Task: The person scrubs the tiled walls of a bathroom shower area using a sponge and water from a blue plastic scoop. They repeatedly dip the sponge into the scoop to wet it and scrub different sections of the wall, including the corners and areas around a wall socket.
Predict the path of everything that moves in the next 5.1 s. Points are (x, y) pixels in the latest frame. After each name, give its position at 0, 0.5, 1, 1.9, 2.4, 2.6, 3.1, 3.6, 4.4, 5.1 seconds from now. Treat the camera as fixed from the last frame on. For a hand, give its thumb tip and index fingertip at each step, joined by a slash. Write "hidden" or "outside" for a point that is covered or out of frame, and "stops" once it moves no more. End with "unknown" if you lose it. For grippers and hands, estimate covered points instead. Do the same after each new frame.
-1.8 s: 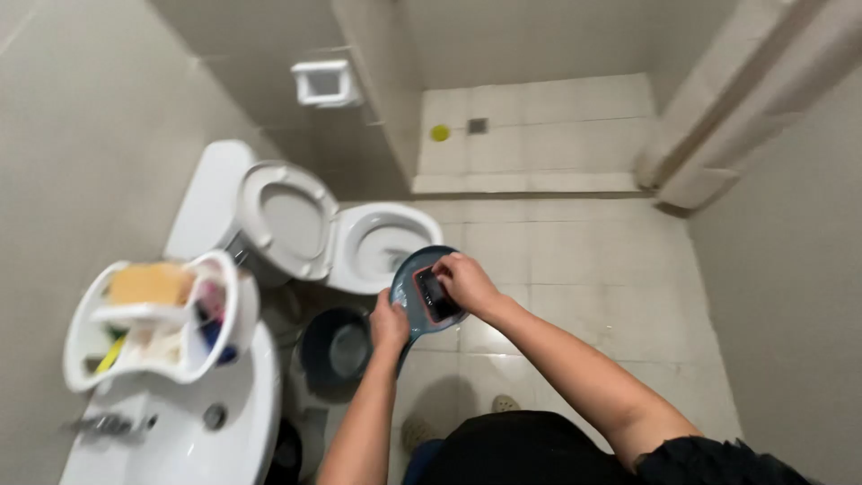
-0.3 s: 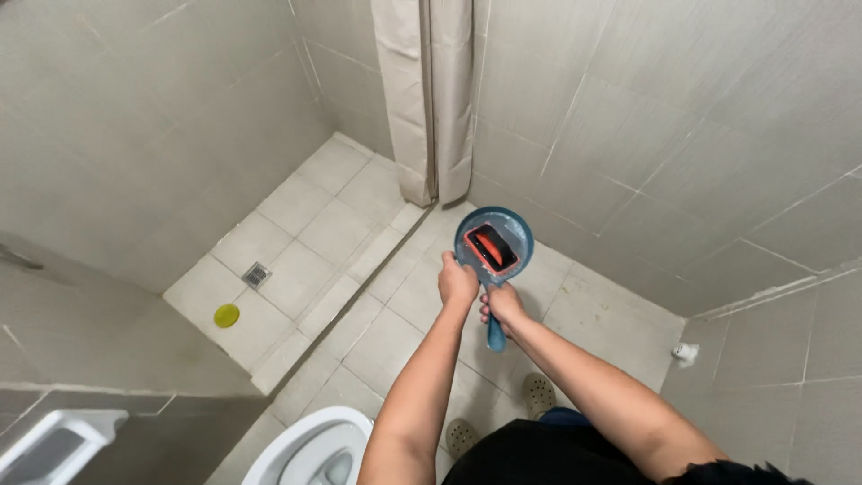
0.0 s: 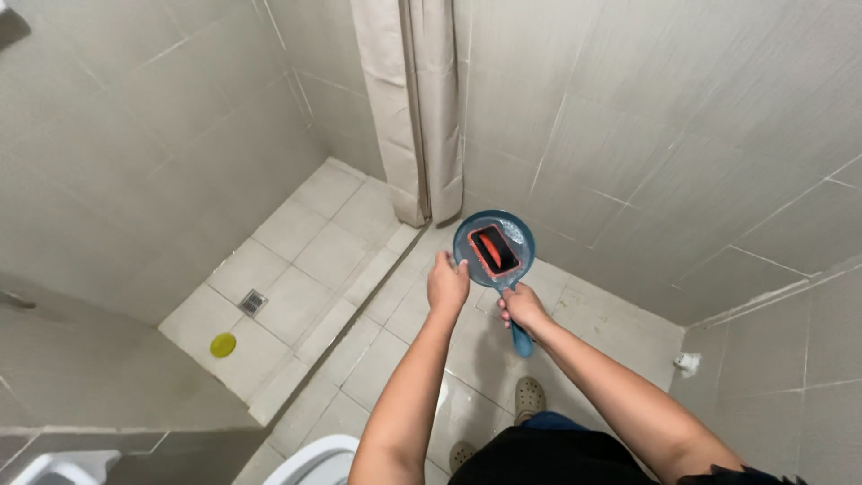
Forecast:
blue plastic water scoop: (496, 257) (514, 244) (557, 224) (595, 207) (571, 183) (559, 166) (561, 136) (566, 122) (584, 112) (593, 115)
orange and black scrub sponge: (493, 251) (515, 239) (554, 214) (600, 206) (580, 177) (571, 146) (558, 130) (573, 101) (584, 23) (588, 13)
left hand: (464, 263)/(451, 256) (517, 249)/(526, 231) (552, 216)/(545, 218) (600, 209)/(599, 202) (581, 173)/(579, 177) (567, 143)/(567, 147) (557, 127)/(561, 124) (571, 97)/(568, 93) (588, 22)/(577, 28) (574, 18)/(586, 28)
right hand: (504, 288)/(498, 295) (527, 274)/(523, 285) (568, 255)/(564, 268) (603, 238)/(596, 242) (579, 213)/(573, 216) (562, 194)/(560, 197) (561, 161)/(562, 168) (570, 148)/(566, 154) (586, 141)/(583, 145) (597, 145)/(591, 152)

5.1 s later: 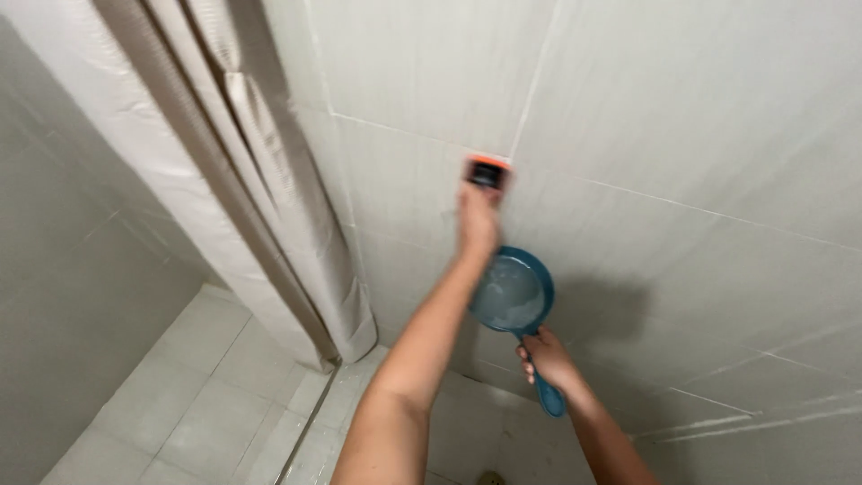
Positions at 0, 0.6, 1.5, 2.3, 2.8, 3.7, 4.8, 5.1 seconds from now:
blue plastic water scoop: (513, 296) (508, 308) (499, 311) (466, 281) (453, 275) (439, 271) (437, 276) (446, 279)
orange and black scrub sponge: (486, 179) (473, 186) (459, 191) (427, 166) (388, 169) (362, 155) (360, 172) (366, 194)
left hand: (472, 187)/(487, 193) (473, 199)/(470, 205) (460, 196)/(450, 184) (425, 176)/(424, 177) (386, 174)/(386, 173) (358, 156)/(356, 155) (357, 171)/(351, 173) (347, 192)/(359, 197)
right hand: (525, 336)/(520, 344) (523, 351)/(525, 353) (523, 349)/(532, 354) (466, 323)/(487, 329) (462, 323)/(477, 320) (445, 322)/(453, 316) (449, 329)/(452, 316) (456, 334)/(458, 325)

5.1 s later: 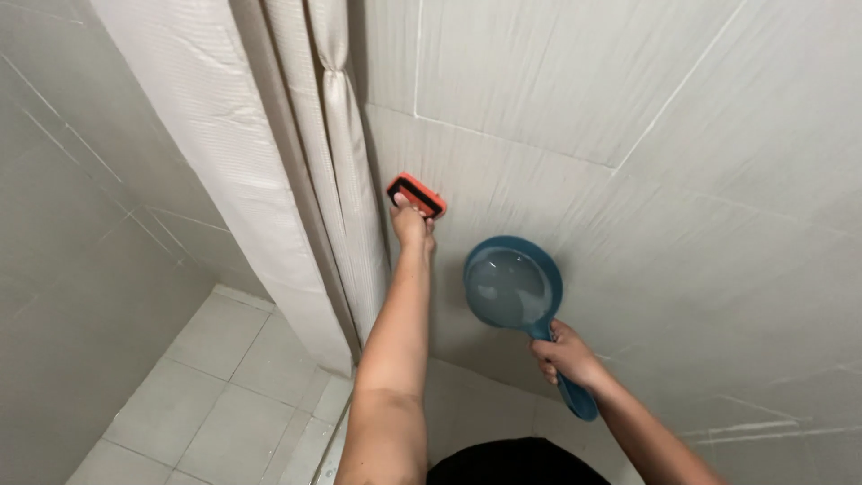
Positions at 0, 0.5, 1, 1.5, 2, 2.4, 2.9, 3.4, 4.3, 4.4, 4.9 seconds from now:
blue plastic water scoop: (516, 290) (523, 296) (537, 302) (554, 312) (563, 312) (565, 313) (570, 313) (568, 320) (569, 327) (566, 328) (573, 320)
orange and black scrub sponge: (418, 197) (438, 204) (483, 207) (486, 220) (499, 201) (515, 211) (537, 205) (538, 234) (571, 312) (568, 316) (574, 286)
left hand: (398, 195)/(409, 200) (425, 202)/(428, 206) (490, 217)/(477, 210) (498, 234)/(488, 231) (512, 216)/(500, 210) (526, 226)/(514, 227) (552, 221)/(538, 218) (550, 249)/(536, 254) (584, 313)/(573, 306) (578, 319)/(568, 313) (574, 290)/(566, 278)
right hand: (531, 349)/(531, 339) (540, 352)/(541, 342) (551, 358)/(555, 352) (569, 368)/(571, 353) (579, 369)/(583, 362) (578, 373)/(582, 362) (583, 370)/(588, 359) (579, 375)/(584, 361) (577, 379)/(581, 369) (575, 381)/(578, 371) (573, 369)/(578, 362)

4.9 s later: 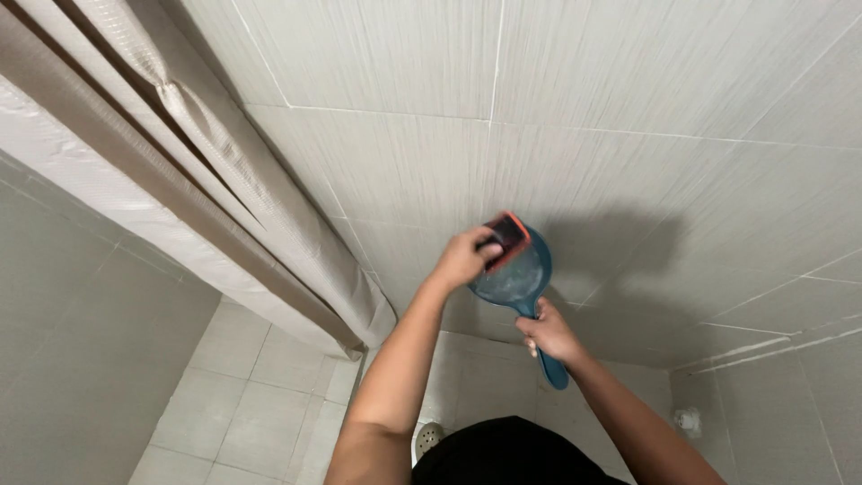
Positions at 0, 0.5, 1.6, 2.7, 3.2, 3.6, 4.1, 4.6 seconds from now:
blue plastic water scoop: (513, 275) (515, 274) (521, 280) (476, 273) (458, 270) (445, 267) (448, 269) (438, 256)
orange and black scrub sponge: (502, 241) (473, 204) (429, 224) (366, 168) (367, 218) (348, 180) (329, 179) (304, 134)
left hand: (501, 246)/(495, 235) (482, 219)/(478, 226) (426, 233)/(420, 224) (355, 176)/(371, 183) (348, 222)/(364, 220) (333, 186)/(348, 182) (308, 183)/(320, 184) (286, 134)/(308, 141)
right hand: (517, 322)/(523, 314) (524, 329)/(528, 326) (539, 326)/(553, 321) (496, 317)/(503, 311) (482, 317)/(491, 312) (467, 314)/(475, 309) (470, 314)/(480, 307) (458, 302)/(467, 296)

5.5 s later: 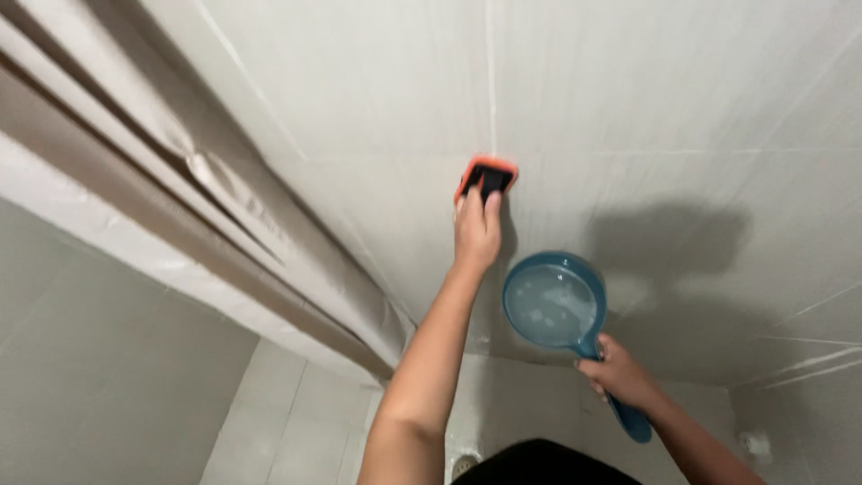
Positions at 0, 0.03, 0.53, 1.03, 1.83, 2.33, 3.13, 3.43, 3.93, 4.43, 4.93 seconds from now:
blue plastic water scoop: (558, 307) (563, 309) (628, 326) (667, 350) (654, 340) (624, 346) (623, 312) (622, 301) (639, 303) (653, 304) (677, 306)
orange and black scrub sponge: (486, 181) (489, 186) (506, 191) (548, 229) (657, 311) (625, 322) (617, 289) (590, 191) (570, 201) (614, 181) (683, 168)
left hand: (494, 199)/(489, 203) (496, 203)/(491, 207) (511, 208)/(500, 194) (559, 245)/(548, 248) (658, 312)/(644, 300) (630, 324)/(620, 308) (618, 285)/(604, 284) (592, 202)/(582, 207) (575, 212)/(563, 201) (622, 192)/(608, 171) (704, 187)/(682, 193)
right hand: (576, 363)/(592, 360) (580, 365)/(596, 362) (640, 387)/(656, 383) (677, 409)/(690, 409) (661, 399)/(673, 398) (636, 409)/(642, 400) (630, 372)/(646, 366) (635, 361)/(647, 354) (650, 362)/(660, 355) (659, 363)/(678, 358) (682, 366)/(702, 364)

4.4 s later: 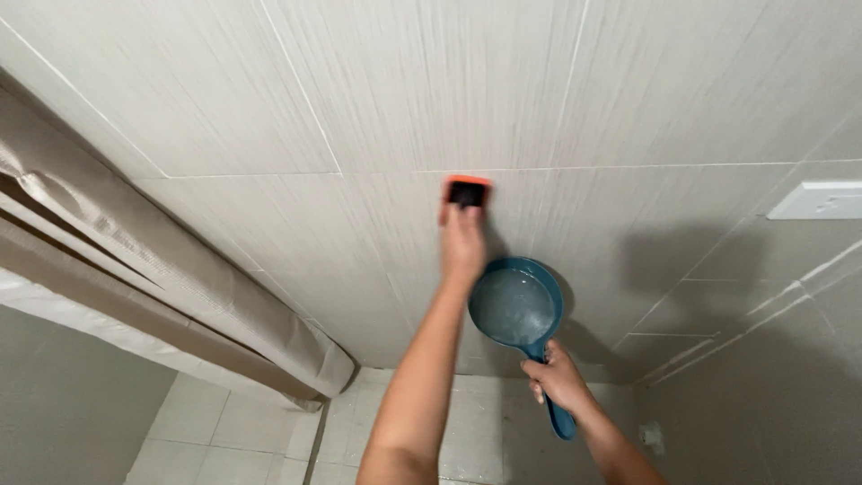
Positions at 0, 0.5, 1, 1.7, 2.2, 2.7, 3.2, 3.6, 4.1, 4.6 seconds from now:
blue plastic water scoop: (517, 310) (534, 310) (538, 315) (570, 330) (583, 330) (592, 333) (600, 344) (591, 356) (588, 364) (584, 320)
orange and black scrub sponge: (466, 198) (520, 186) (478, 258) (501, 264) (540, 205) (573, 197) (593, 281) (595, 342) (592, 345) (558, 200)
left hand: (469, 208)/(464, 189) (536, 203)/(523, 208) (488, 270)/(482, 265) (518, 279)/(505, 285) (556, 222)/(543, 211) (594, 216)/(575, 222) (599, 289)/(587, 291) (604, 340)/(590, 328) (595, 347)/(583, 330) (566, 220)/(560, 219)
right hand: (522, 364)/(537, 358) (537, 365)/(553, 363) (551, 372)/(555, 363) (576, 384)/(586, 382) (590, 388)/(599, 384) (603, 392)/(611, 387) (605, 403)/(617, 399) (596, 415)/(605, 412) (591, 426)/(609, 423) (591, 378)/(598, 369)

